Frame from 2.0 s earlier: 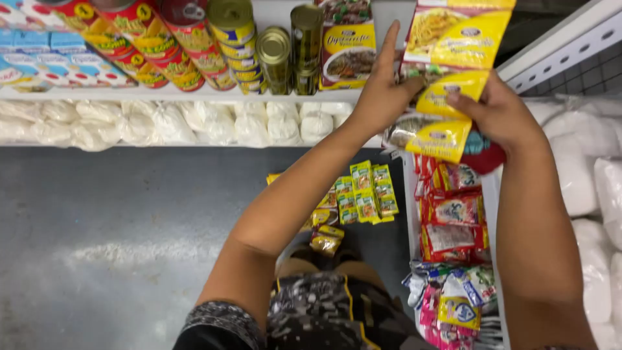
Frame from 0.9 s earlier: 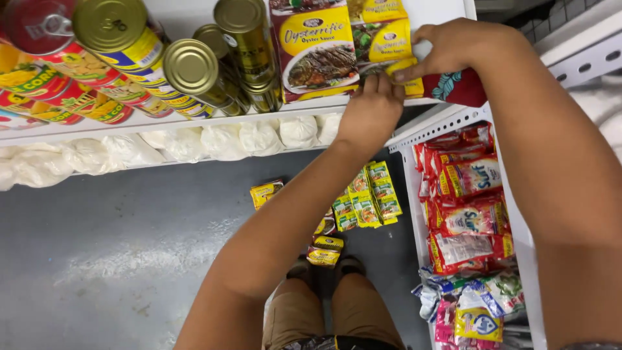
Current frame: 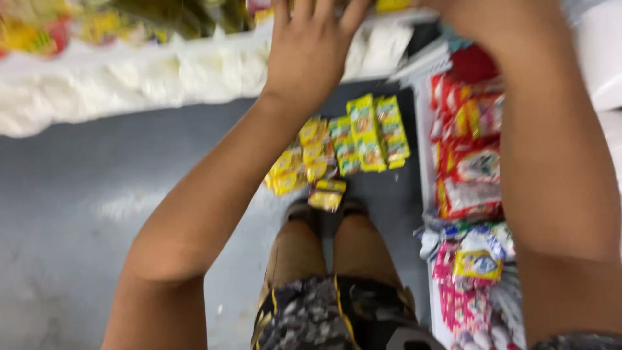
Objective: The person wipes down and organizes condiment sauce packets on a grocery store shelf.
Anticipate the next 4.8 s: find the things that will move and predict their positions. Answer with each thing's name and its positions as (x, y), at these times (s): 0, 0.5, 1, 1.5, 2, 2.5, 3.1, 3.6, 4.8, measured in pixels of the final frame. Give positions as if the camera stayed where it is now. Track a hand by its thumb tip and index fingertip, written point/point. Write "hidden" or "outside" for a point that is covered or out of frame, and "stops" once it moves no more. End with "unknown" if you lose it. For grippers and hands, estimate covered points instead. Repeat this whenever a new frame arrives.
yellow oyster sauce sachet strip: (389, 5) hidden hidden hidden hidden hidden outside stops
yellow oyster sauce sachet strip: (286, 169) (286, 169) (279, 170) (286, 171) (286, 169) (320, 191) (315, 268) (236, 296) (339, 212)
red patterned cloth: (468, 56) (337, 211) (304, 217) (312, 222) (307, 221) (347, 241) (372, 325) (350, 341) (394, 216)
left hand: (339, 32)/outside (277, 194)/(255, 183) (281, 190)/(253, 183) (287, 182)/(261, 172) (294, 187)/(283, 181) (321, 208)/(322, 193) (321, 292)/(327, 271) (177, 322)/(212, 277) (324, 317)/(348, 280)
right hand: (423, 1)/outside (323, 185)/(324, 180) (290, 192)/(300, 175) (299, 200)/(310, 188) (295, 197)/(297, 192) (330, 215)/(338, 193) (334, 302)/(332, 267) (320, 292)/(310, 270) (390, 219)/(382, 194)

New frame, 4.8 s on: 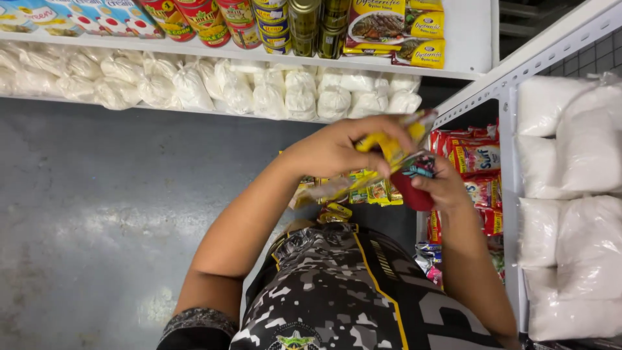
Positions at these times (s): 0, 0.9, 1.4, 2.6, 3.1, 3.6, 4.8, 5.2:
yellow oyster sauce sachet strip: (384, 156) (364, 195) (349, 160) (362, 145) (352, 148) (363, 149) (365, 163) (367, 163)
red patterned cloth: (416, 181) (425, 212) (413, 211) (353, 174) (383, 166) (408, 126) (415, 133) (422, 133)
left hand: (390, 174)/(410, 146) (335, 193)/(324, 188) (282, 122)/(367, 115) (313, 127)/(368, 111) (310, 127)/(366, 109) (332, 122)/(379, 113) (333, 132)/(383, 127) (335, 128)/(385, 119)
right hand: (414, 181)/(408, 165) (399, 213)/(389, 196) (393, 209)/(391, 194) (348, 201)/(330, 178) (379, 197)/(362, 176) (389, 162)/(382, 129) (400, 164)/(395, 133) (407, 160)/(401, 130)

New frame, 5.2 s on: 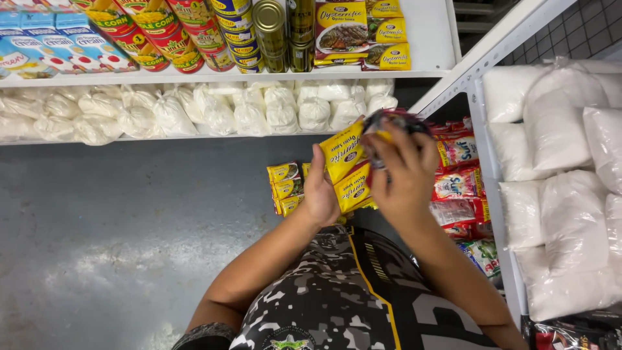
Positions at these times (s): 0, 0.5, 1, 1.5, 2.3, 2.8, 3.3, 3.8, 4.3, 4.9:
yellow oyster sauce sachet strip: (348, 169) (357, 132) (344, 165) (341, 162) (350, 138) (331, 144) (347, 156) (346, 148) (358, 145) (348, 168)
red patterned cloth: (394, 134) (355, 154) (385, 131) (378, 132) (350, 164) (363, 161) (394, 140) (372, 150) (353, 172) (385, 144)
left hand: (312, 141)/(359, 125) (309, 137)/(358, 120) (308, 133)/(359, 115) (310, 130)/(359, 115) (318, 133)/(351, 113) (302, 133)/(350, 122) (311, 135)/(353, 115) (318, 144)/(363, 142) (312, 139)/(363, 119) (307, 144)/(359, 124)
right hand: (384, 161)/(374, 135) (356, 182)/(339, 155) (375, 167)/(361, 140) (370, 169)/(355, 141) (352, 191)/(339, 165) (359, 189)/(341, 165) (380, 173)/(370, 149) (363, 183)/(355, 156) (357, 201)/(339, 178) (381, 172)/(371, 153)

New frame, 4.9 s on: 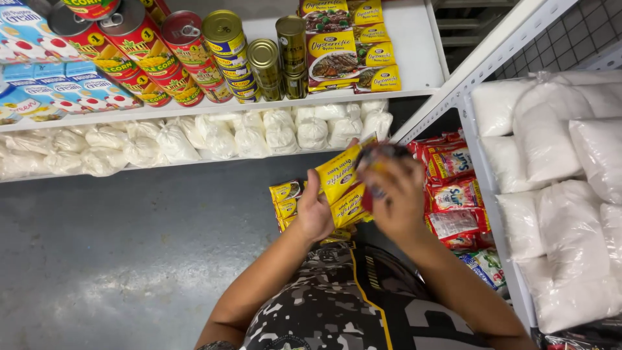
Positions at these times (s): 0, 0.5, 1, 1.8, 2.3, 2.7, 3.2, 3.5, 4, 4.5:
yellow oyster sauce sachet strip: (346, 187) (347, 180) (337, 172) (340, 192) (347, 164) (349, 165) (343, 169) (350, 168) (364, 167) (349, 185)
red patterned cloth: (381, 162) (388, 159) (369, 166) (372, 161) (344, 190) (355, 190) (369, 188) (352, 203) (412, 205) (406, 213)
left hand: (305, 166)/(354, 144) (299, 163)/(350, 137) (297, 155)/(344, 128) (312, 163)/(360, 148) (299, 155)/(350, 137) (300, 155)/(352, 133) (292, 150)/(343, 125) (296, 150)/(349, 127) (305, 124)/(369, 114) (305, 142)/(356, 160)
right hand: (379, 189)/(367, 172) (381, 179)/(372, 162) (364, 196)/(348, 174) (365, 195)/(350, 168) (343, 219)/(322, 202) (356, 224)/(338, 207) (372, 216)/(353, 199) (356, 229)/(338, 212) (430, 180)/(398, 165) (376, 204)/(366, 190)

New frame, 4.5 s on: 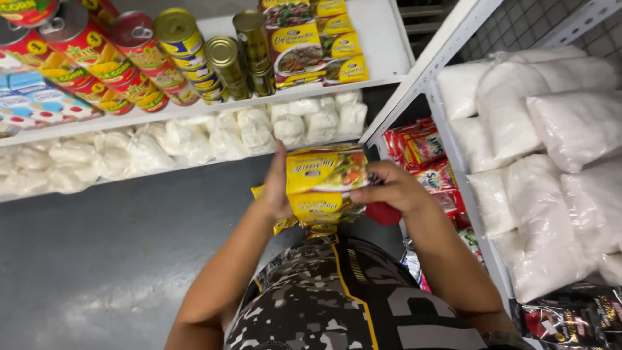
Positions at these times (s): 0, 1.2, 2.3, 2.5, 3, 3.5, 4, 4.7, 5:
yellow oyster sauce sachet strip: (326, 185) (316, 177) (343, 172) (342, 173) (337, 159) (323, 161) (336, 160) (315, 178) (317, 158)
red patterned cloth: (383, 207) (351, 162) (387, 153) (365, 174) (389, 131) (324, 197) (342, 188) (337, 158) (357, 162)
left hand: (278, 145)/(331, 159) (307, 176)/(328, 163) (344, 194)/(355, 169) (343, 191)/(354, 158) (320, 173)/(344, 148) (304, 177)/(339, 156) (310, 172)/(337, 158) (301, 170)/(331, 154) (292, 158)/(328, 142)
right hand: (353, 201)/(343, 187) (348, 182)/(338, 161) (381, 155)/(381, 172) (343, 198)/(349, 209) (376, 133)/(387, 146) (319, 200)/(317, 173) (338, 210)/(317, 193) (332, 173)/(320, 158) (339, 184)/(337, 171)

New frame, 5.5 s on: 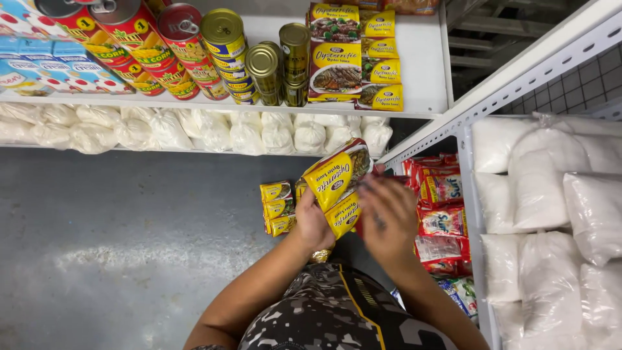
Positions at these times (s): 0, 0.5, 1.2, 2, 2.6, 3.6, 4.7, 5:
yellow oyster sauce sachet strip: (338, 187) (350, 179) (339, 179) (320, 167) (330, 169) (330, 201) (334, 201) (345, 201)
red patterned cloth: (379, 190) (318, 212) (334, 207) (352, 204) (348, 198) (351, 191) (376, 189) (378, 237)
left hand: (317, 180)/(352, 170) (324, 188)/(355, 182) (324, 181)/(357, 175) (289, 152)/(333, 135) (311, 160)/(343, 147) (314, 183)/(347, 175) (307, 185)/(337, 176) (305, 163)/(351, 173)
right hand: (363, 203)/(360, 190) (337, 218)/(328, 206) (332, 223)/(322, 210) (346, 202)/(345, 190) (343, 194)/(338, 181) (346, 179)/(344, 169) (376, 168)/(378, 159) (387, 185)/(365, 173)

